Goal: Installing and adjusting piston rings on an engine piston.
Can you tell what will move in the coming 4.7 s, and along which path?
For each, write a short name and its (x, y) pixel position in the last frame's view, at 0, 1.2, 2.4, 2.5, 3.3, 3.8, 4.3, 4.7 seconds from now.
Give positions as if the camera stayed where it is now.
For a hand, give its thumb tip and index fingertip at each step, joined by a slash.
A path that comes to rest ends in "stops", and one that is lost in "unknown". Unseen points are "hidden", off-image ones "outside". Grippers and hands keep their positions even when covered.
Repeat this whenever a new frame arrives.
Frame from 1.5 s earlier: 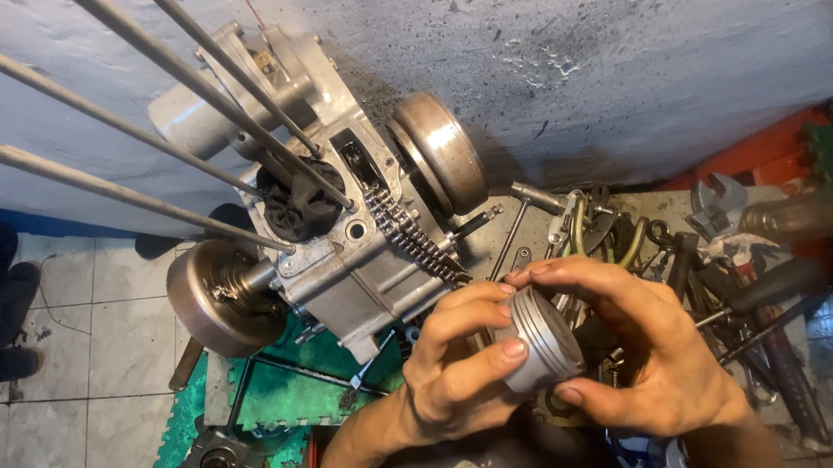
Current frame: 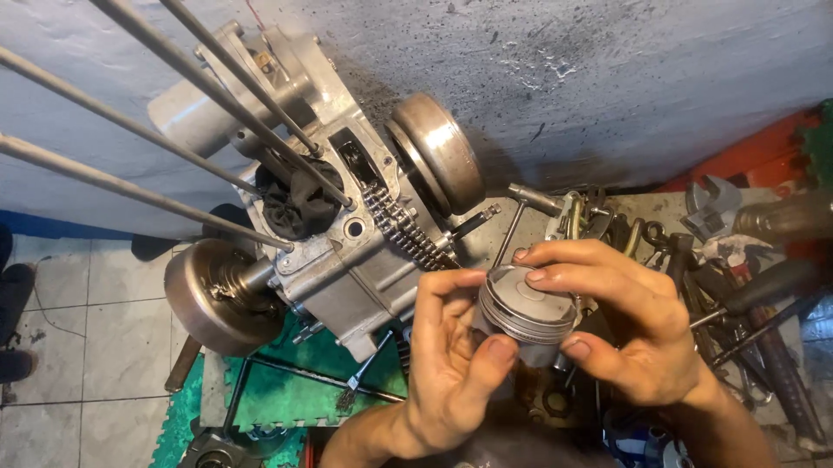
silver engine piston: (527, 312) (525, 345) (537, 327) (533, 327) (535, 320) (530, 321) (539, 328) (512, 337)
left hand: (506, 346)/(475, 270) (520, 402)/(503, 302) (548, 377)/(504, 310) (548, 375)/(504, 312) (540, 376)/(508, 291) (546, 363)/(508, 281) (543, 358)/(501, 287) (524, 356)/(477, 301)
right hand: (566, 339)/(543, 273) (539, 376)/(536, 297) (560, 363)/(558, 295) (560, 354)/(557, 289) (562, 330)/(547, 268) (560, 317)/(537, 266) (583, 307)/(565, 269) (575, 338)/(580, 311)

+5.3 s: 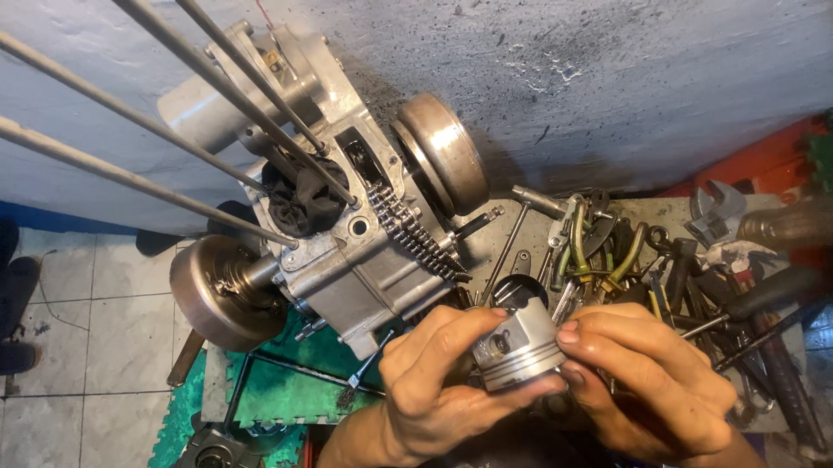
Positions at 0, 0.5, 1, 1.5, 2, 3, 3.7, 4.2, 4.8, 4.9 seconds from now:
silver engine piston: (518, 347) (528, 338) (526, 345) (503, 332) (518, 353) (535, 316) (516, 342) (510, 345) (521, 347) (523, 348)
left hand: (556, 379)/(497, 312) (515, 355)/(506, 315) (531, 362)/(511, 311) (529, 351)/(483, 315) (530, 369)/(502, 344) (534, 351)/(505, 292) (523, 392)/(501, 292) (532, 392)/(497, 303) (549, 385)/(501, 306) (549, 384)/(503, 306)
right hand: (564, 358)/(579, 328) (577, 356)/(584, 316) (574, 340)/(580, 304) (524, 375)/(543, 339) (533, 396)/(552, 362) (519, 362)/(559, 272) (547, 389)/(542, 296) (552, 390)/(530, 289) stops

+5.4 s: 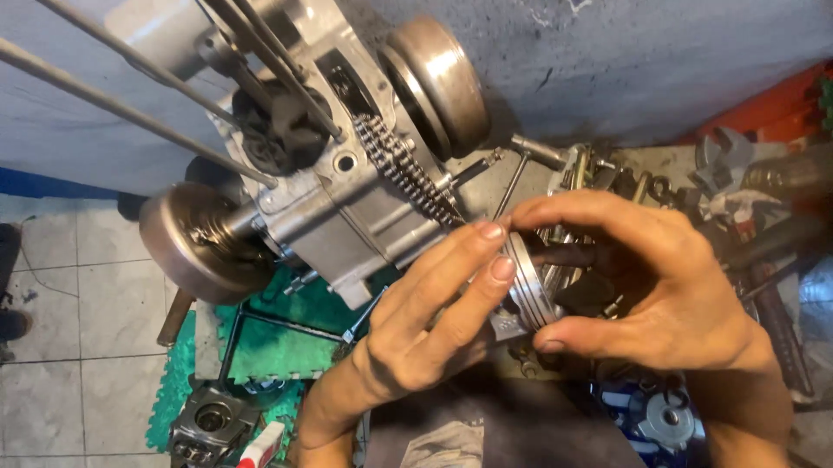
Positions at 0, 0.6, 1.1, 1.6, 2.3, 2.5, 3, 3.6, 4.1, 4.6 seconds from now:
silver engine piston: (523, 286) (473, 328) (343, 378) (312, 321) (434, 343) (445, 350) (447, 362) (408, 379) (426, 360) (392, 365)
round black cup of bolts: (492, 202) (492, 202) (492, 202) (492, 202) (492, 202) (492, 202) (492, 202) (518, 214) (532, 188) (512, 205)
left hand: (489, 297)/(504, 265) (503, 371)/(461, 320) (336, 415)/(308, 349) (302, 357)/(270, 306) (456, 394)/(418, 352) (464, 395)/(425, 347) (458, 410)/(444, 355) (393, 418)/(397, 404) (442, 398)/(410, 370) (399, 404)/(374, 375)
right hand: (540, 345)/(525, 219) (539, 377)/(515, 248) (492, 365)/(479, 338) (488, 372)/(461, 347) (635, 235)/(634, 223) (565, 265)/(563, 239) (521, 282)/(507, 250) (544, 235)/(532, 215) (560, 213)/(554, 191) (545, 218)/(542, 199)

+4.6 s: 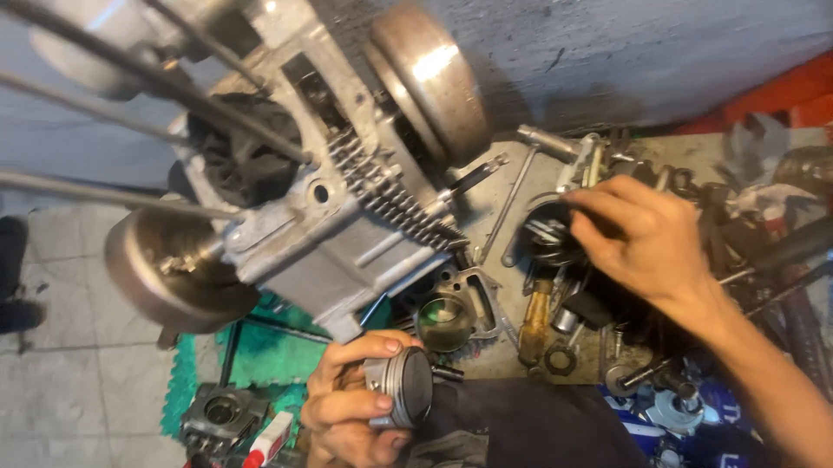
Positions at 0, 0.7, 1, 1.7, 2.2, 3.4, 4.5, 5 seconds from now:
silver engine piston: (398, 387) (304, 388) (345, 407) (424, 396) (448, 359) (464, 361) (484, 361) (483, 359)
round black cup of bolts: (553, 230) (544, 272) (486, 280) (509, 287) stops
left hand: (405, 431)/(378, 399) (314, 433)/(273, 407) (351, 449)/(315, 403) (432, 439)/(411, 405) (470, 403)/(456, 355) (485, 405)/(477, 357) (501, 404)/(495, 349) (500, 404)/(492, 347)
right hand: (572, 217)/(569, 196) (592, 231)/(590, 209) (535, 236)/(532, 215) (475, 234)/(472, 208) (458, 222)/(447, 145) (506, 201)/(482, 121) (525, 182)/(497, 135) (517, 202)/(512, 148)

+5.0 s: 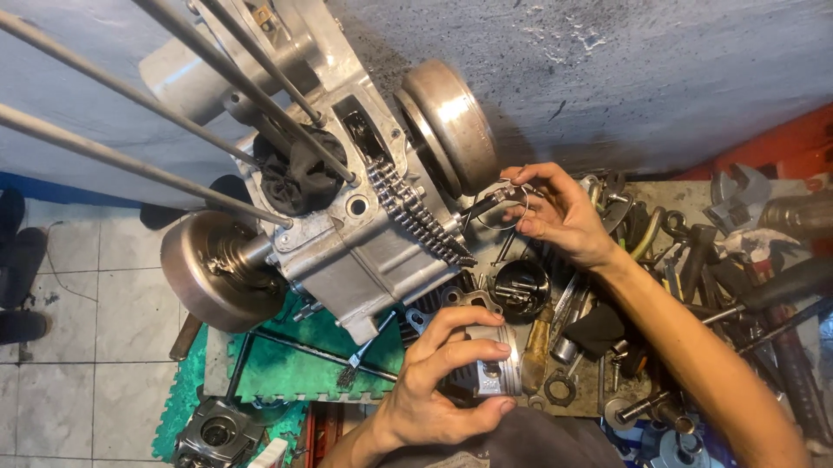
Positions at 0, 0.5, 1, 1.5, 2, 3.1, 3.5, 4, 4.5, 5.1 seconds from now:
silver engine piston: (492, 361) (493, 358) (489, 357) (486, 355) (486, 356) (465, 347) (458, 345) (469, 338) (507, 315) hidden
thin metal piston ring: (501, 207) (499, 209) (483, 219) (498, 213) (498, 234) hidden hidden hidden hidden (562, 297)
left hand: (507, 405)/(501, 349) (507, 402)/(503, 346) (504, 400)/(499, 345) (502, 399)/(497, 344) (501, 399)/(494, 343) (522, 337)/(565, 282) (461, 386)/(454, 313) (474, 374)/(470, 305) (497, 342)/(506, 279) (550, 297)/(542, 294)
right hand: (525, 225)/(521, 178) (512, 238)/(529, 159) (516, 230)/(509, 176) (535, 211)/(526, 186) (518, 217)/(509, 206) (629, 240)/(630, 224) (605, 236)/(607, 222) (590, 239)/(591, 225) (601, 243)/(603, 228) (585, 293)/(589, 272)

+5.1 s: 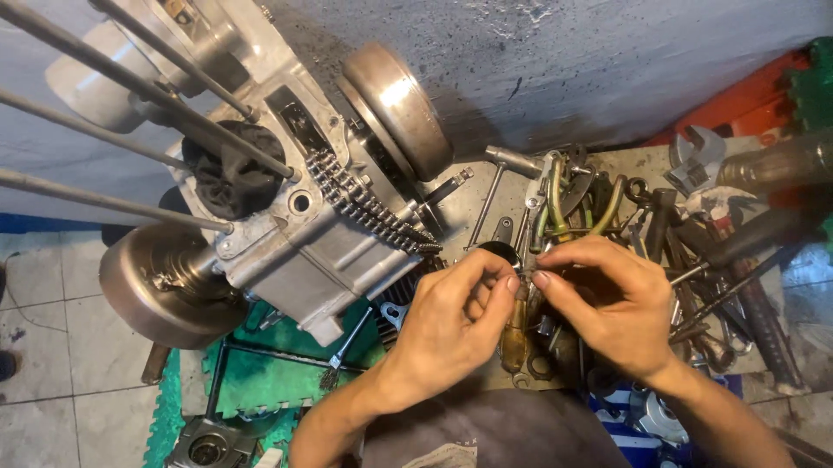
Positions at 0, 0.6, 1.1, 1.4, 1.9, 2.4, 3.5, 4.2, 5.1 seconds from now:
thin metal piston ring: (526, 282) (554, 297) (540, 284) (534, 277) (536, 278) (538, 275) (536, 267) (541, 271) (550, 290)
dark piece of sandpaper: hidden hidden (555, 252) (553, 275) (556, 277) (560, 281) (557, 256) (557, 259) (615, 249)
left hand: (512, 283)/(506, 281) (528, 271)/(534, 261) (530, 268)/(522, 254) (532, 284)/(522, 264) (529, 284)/(520, 271) (535, 282)/(528, 266) (527, 282)/(517, 274) (529, 278)/(523, 274) (503, 282)/(496, 288)
right hand: (549, 275)/(551, 254) (596, 292)/(596, 266) (565, 265)/(562, 236) (545, 280)/(551, 253) (550, 294)/(555, 269) (554, 288)/(550, 266) (560, 270)/(557, 261) (566, 274)/(571, 268) (603, 235)/(605, 217)

